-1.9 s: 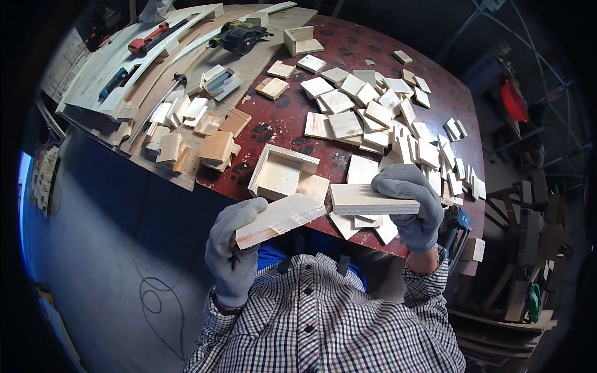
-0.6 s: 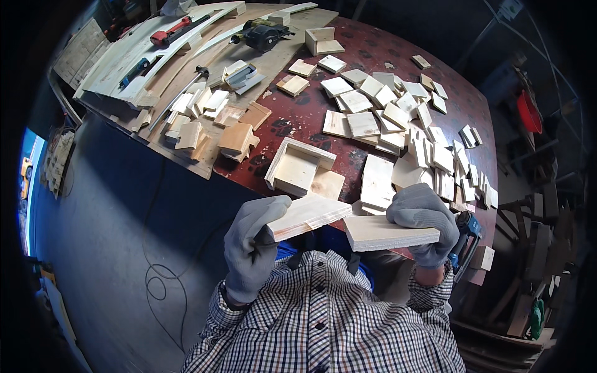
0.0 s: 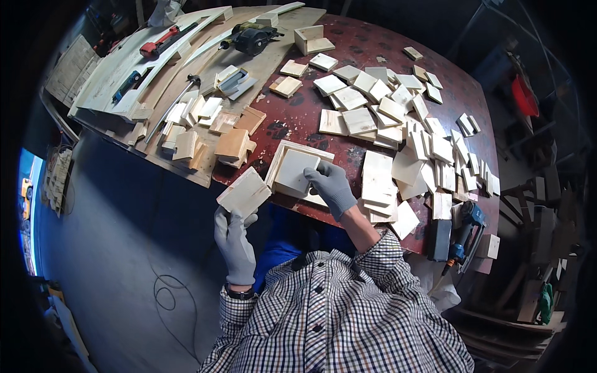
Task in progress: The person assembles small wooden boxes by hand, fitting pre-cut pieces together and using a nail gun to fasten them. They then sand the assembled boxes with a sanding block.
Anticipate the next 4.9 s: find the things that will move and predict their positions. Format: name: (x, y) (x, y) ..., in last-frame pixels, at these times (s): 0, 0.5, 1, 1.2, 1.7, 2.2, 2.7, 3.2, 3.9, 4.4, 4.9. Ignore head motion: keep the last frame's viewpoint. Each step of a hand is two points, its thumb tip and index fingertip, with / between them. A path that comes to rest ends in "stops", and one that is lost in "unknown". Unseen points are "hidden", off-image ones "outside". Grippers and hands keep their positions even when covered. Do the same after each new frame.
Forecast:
pale wooden square with reddish mark: (244, 193) (248, 197) (243, 202) (245, 201) (256, 166) (256, 168) (281, 197) (289, 205) (255, 206) (261, 210) (260, 211)
pale wooden square with dark grain streak: (377, 185) (377, 185) (377, 185) (377, 185) (377, 185) (377, 185) (377, 185) (377, 185) (380, 176) (399, 175) (313, 172)
left hand: (233, 209)/(232, 197) (238, 212)/(239, 202) (234, 217)/(236, 207) (237, 216)/(238, 206) (236, 177)/(245, 171) (237, 174)/(247, 167) (260, 195)/(268, 191) (272, 206)/(274, 192) (238, 209)/(241, 201) (242, 213)/(247, 205) (241, 215)/(247, 207)
right hand: (307, 169)/(305, 173) (307, 172)/(320, 177) (297, 202)/(317, 167) (298, 197)/(320, 162) (293, 191)/(302, 163) (293, 193)/(303, 163) (310, 211)/(311, 195) (340, 195)/(350, 187) (371, 191)/(387, 186) (420, 187)/(404, 183) (329, 190)/(324, 167)

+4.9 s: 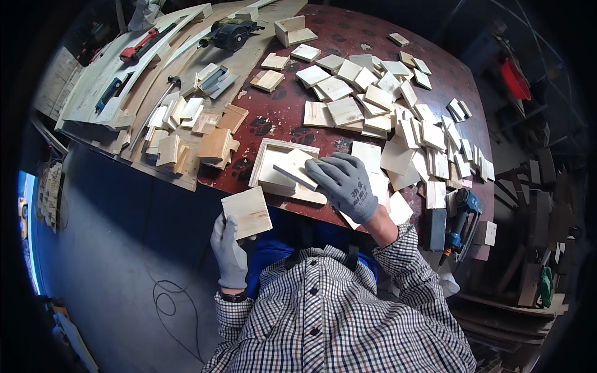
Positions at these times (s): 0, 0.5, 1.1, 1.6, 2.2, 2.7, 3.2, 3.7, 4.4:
pale wooden square with reddish mark: (247, 213) (245, 222) (285, 217) (385, 165) (395, 155) stops
pale wooden square with dark grain streak: (298, 169) (278, 163) (279, 163) (281, 163) (276, 162) stops
left hand: (228, 218)/(234, 209) (226, 227)/(233, 219) (267, 221)/(267, 207) (279, 184)/(276, 156) (272, 186)/(269, 152) (270, 183)/(265, 153) (263, 180)/(260, 151) (260, 180)/(257, 151) (267, 183)/(263, 152)
right hand: (317, 186)/(310, 163) (304, 185)/(284, 170) (301, 222)/(303, 196) (392, 164)/(396, 158) (359, 177)/(369, 164) (285, 196)/(298, 169) (279, 190)/(295, 165) (276, 190)/(294, 164) (282, 192)/(297, 166)

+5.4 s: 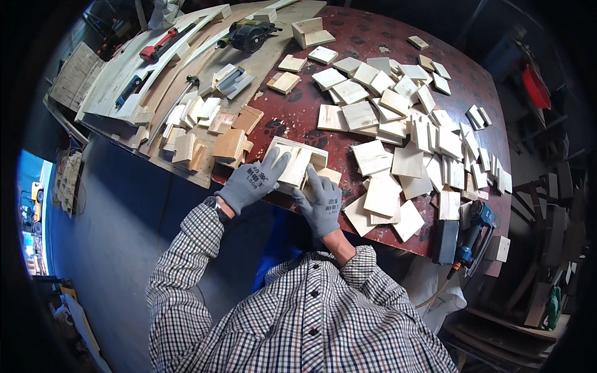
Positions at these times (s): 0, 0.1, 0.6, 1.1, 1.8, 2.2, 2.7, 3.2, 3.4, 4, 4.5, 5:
plain pale plywood square: hidden hidden hidden hidden (279, 206) (285, 201) (309, 215) (303, 224) (301, 227) (290, 229) (299, 228) (333, 209)
pale wooden square with dark grain streak: (290, 165) (289, 165) (288, 163) (287, 161) (273, 191) (278, 197) (300, 216) (293, 225) (291, 227) (283, 231) (284, 236) (236, 196)
left hand: (273, 184)/(286, 153) (273, 184)/(286, 154) (271, 182)/(283, 152) (267, 179)/(281, 151) (258, 209)/(267, 202) (280, 223)/(268, 198) (296, 245)/(297, 213) (303, 251)/(282, 195) (303, 252)/(281, 196) (303, 249)/(275, 198) (297, 261)/(278, 200) (253, 219)/(221, 173)
right hand: (295, 191)/(309, 166) (295, 191)/(309, 166) (294, 191)/(309, 166) (291, 190)/(309, 167) (293, 193)/(316, 163) (324, 201)/(319, 191) (315, 226)/(327, 197) (301, 248)/(310, 207) (299, 251)/(308, 210) (288, 260)/(297, 214) (301, 248)/(301, 217) (351, 218)/(349, 200)

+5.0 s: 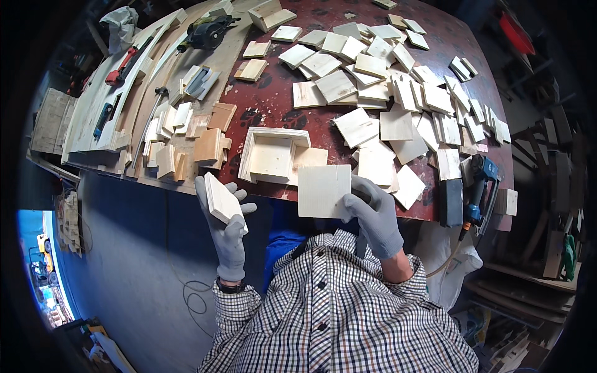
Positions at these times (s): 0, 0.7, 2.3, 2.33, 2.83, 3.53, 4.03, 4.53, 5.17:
plain pale plywood square: (325, 191) (342, 164) (294, 157) (294, 157) (290, 155) (278, 160) stops
pale wooden square with dark grain streak: (222, 199) (234, 197) (235, 179) (235, 179) (248, 187) (246, 181) (238, 175) (232, 173) (232, 173)
left hand: (244, 219)/(203, 179) (238, 200)/(224, 177) (247, 191)/(225, 161) (247, 191)/(225, 162) (260, 202)/(251, 181) (249, 193)/(249, 165) (239, 189)/(232, 160) (273, 177)/(264, 151) (273, 182)/(262, 153)
right hand: (346, 197)/(341, 178) (360, 173)/(362, 157) (313, 157)/(318, 148) (311, 158)/(317, 148) (302, 160)/(314, 148) (291, 188)/(306, 149) (286, 181)/(302, 149) stops

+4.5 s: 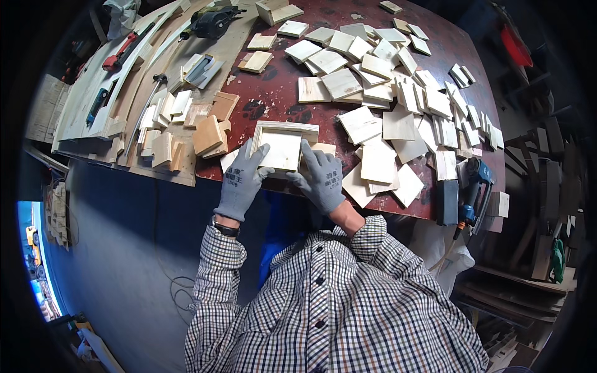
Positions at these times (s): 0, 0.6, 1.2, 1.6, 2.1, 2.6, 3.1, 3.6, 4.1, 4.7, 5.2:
plain pale plywood square: (279, 151) (276, 155) (274, 163) (273, 157) (280, 153) (269, 154) (287, 150) (285, 151) (291, 148) (292, 152) (282, 146)
blue pneumatic nail gun: (476, 186) (476, 186) (476, 186) (476, 186) (476, 186) (473, 184) (484, 183) (475, 176) (330, 141) (329, 142) (311, 156)
left hand: (274, 170)/(266, 144) (273, 175)/(264, 145) (275, 181)/(260, 151) (271, 176)/(267, 150) (274, 173)/(269, 145) (267, 173)/(262, 148) (279, 169)/(275, 145) (275, 172)/(274, 145) (279, 170)/(278, 146) (275, 173)/(277, 146) (278, 168)/(268, 140)
right hand: (287, 176)/(305, 140) (285, 179)/(302, 143) (284, 186)/(303, 149) (283, 182)/(301, 145) (366, 192)/(380, 159) (466, 188)/(481, 190) (476, 185)/(485, 185) (465, 198)/(464, 187) (324, 162)/(331, 166) (322, 162)/(331, 165) (307, 179)/(315, 178)

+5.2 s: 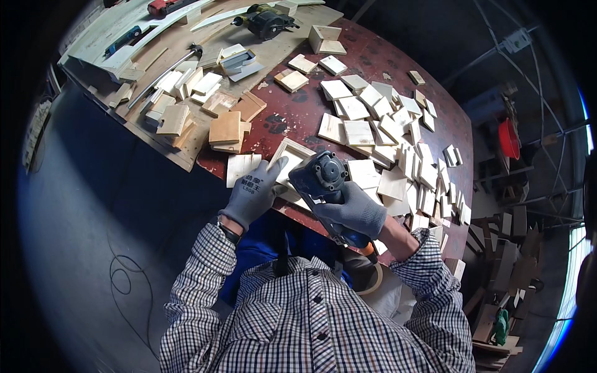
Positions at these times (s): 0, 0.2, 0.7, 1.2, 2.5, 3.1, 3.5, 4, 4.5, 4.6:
pale wooden square with dark grain streak: (243, 170) (243, 170) (243, 170) (243, 170) (290, 170) (294, 169) stops
blue pneumatic nail gun: (323, 188) (319, 186) (319, 184) (372, 241) (384, 254) (382, 249) (374, 245) (358, 217) (363, 222) (363, 224)
left hand: (281, 188)/(283, 158) (283, 188)/(272, 151) (282, 187)/(267, 152) (237, 195)/(239, 168) (288, 192)/(272, 161) (288, 194)/(290, 161) (291, 193)/(280, 156) (290, 187)/(275, 154) (292, 188)/(294, 135) (292, 191)/(298, 141)
right hand: (320, 208)/(322, 209) (317, 208)/(319, 209) (316, 206)/(318, 207) (362, 259)/(359, 250) (372, 270)/(373, 251) (368, 266)/(367, 253) (361, 263)/(361, 247) (348, 236)/(348, 237) (352, 242)/(350, 229) (353, 243)/(352, 231)

